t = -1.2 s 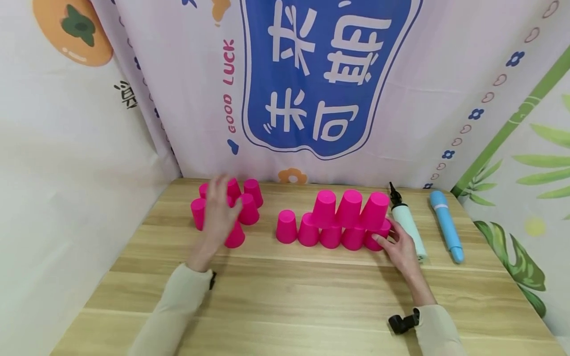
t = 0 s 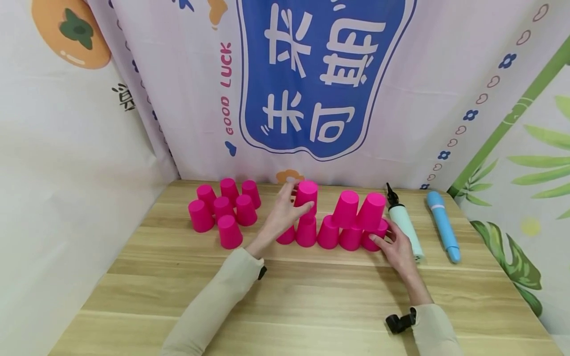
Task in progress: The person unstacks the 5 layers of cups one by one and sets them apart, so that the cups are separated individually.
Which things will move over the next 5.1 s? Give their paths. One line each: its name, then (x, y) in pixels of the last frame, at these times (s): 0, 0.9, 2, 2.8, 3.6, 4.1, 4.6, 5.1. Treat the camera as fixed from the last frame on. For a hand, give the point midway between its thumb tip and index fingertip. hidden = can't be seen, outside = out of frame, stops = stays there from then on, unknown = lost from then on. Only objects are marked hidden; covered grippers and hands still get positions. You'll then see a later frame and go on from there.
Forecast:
pink plastic cup: (306, 199) (244, 188) (199, 200) (206, 225) stops
left hand: (301, 192) (238, 184) (190, 201) (196, 217) (196, 217) (285, 188) (341, 196) (341, 200)

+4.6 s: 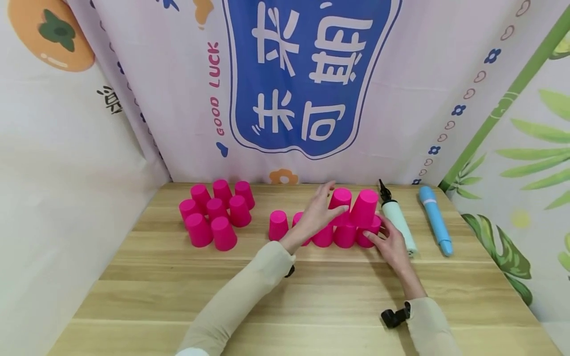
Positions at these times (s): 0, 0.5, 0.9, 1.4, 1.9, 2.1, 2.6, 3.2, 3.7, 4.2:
pink plastic cup: (339, 205) (337, 204) (319, 200) (278, 200) (219, 196) (199, 195) (165, 203) (172, 215) (179, 221) (181, 227)
left hand: (333, 194) (334, 198) (314, 196) (272, 195) (215, 190) (195, 190) (155, 197) (161, 209) (169, 216) (170, 218)

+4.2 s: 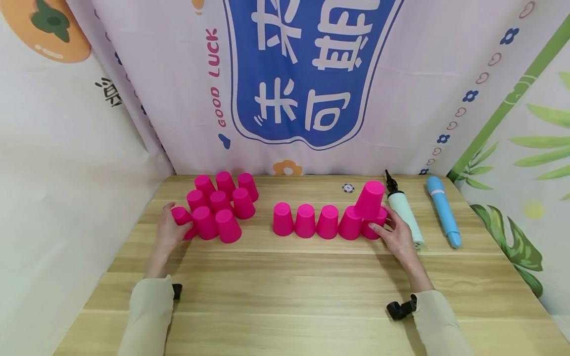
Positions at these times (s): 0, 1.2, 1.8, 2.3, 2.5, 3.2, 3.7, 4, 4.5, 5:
pink plastic cup: (183, 222) (173, 217) stops
pink plastic cup: (370, 199) (370, 199) (368, 199) (320, 203) (300, 209) (222, 226) (186, 237) stops
left hand: (173, 212) (335, 189) (363, 192) (315, 200) (297, 204) (211, 222) (177, 228) (173, 229) (174, 230) (184, 223)

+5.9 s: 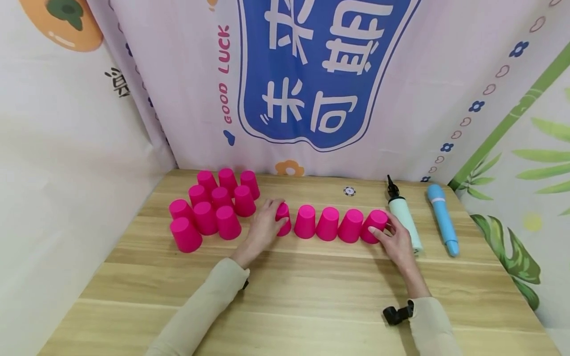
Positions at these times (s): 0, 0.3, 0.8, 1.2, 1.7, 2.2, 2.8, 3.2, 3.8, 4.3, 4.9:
pink plastic cup: (282, 220) (264, 216) (255, 216) stops
pink plastic cup: (305, 222) (305, 222) (305, 222) (305, 222) (305, 222) (304, 222) (275, 196) (268, 201) (268, 202) (265, 198) (265, 198)
left hand: (278, 209) (262, 205) (252, 206) (249, 206) (301, 207) (305, 214) (274, 185) (267, 191) (267, 188) (322, 208) (317, 212)

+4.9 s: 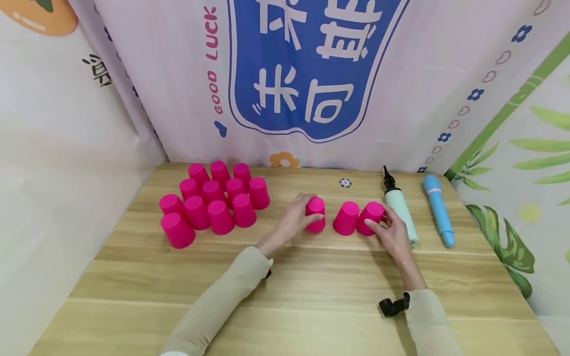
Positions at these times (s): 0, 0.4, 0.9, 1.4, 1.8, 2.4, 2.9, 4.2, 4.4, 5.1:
pink plastic cup: (314, 215) (287, 222) (246, 230) (207, 234) (205, 232) (207, 233) (198, 231) stops
pink plastic cup: (346, 219) (346, 219) (346, 219) (346, 219) (346, 219) (346, 219) (346, 219) (270, 220) (249, 227) (232, 231)
left hand: (312, 206) (283, 213) (241, 221) (201, 225) (197, 223) (200, 222) (307, 210) (264, 214) (243, 219) (225, 225)

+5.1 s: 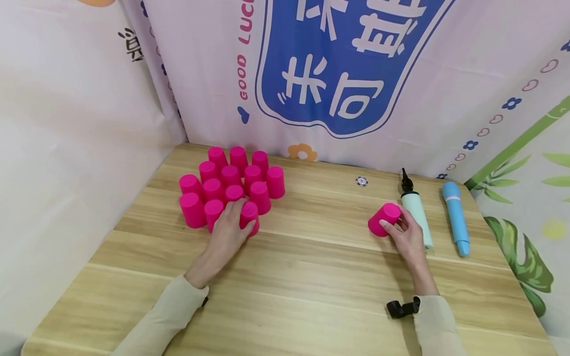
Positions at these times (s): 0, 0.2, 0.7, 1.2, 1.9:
pink plastic cup: (385, 220) (385, 220) (371, 216) (299, 209) hidden
right hand: (379, 211) (379, 211) (366, 207) (293, 201) unknown

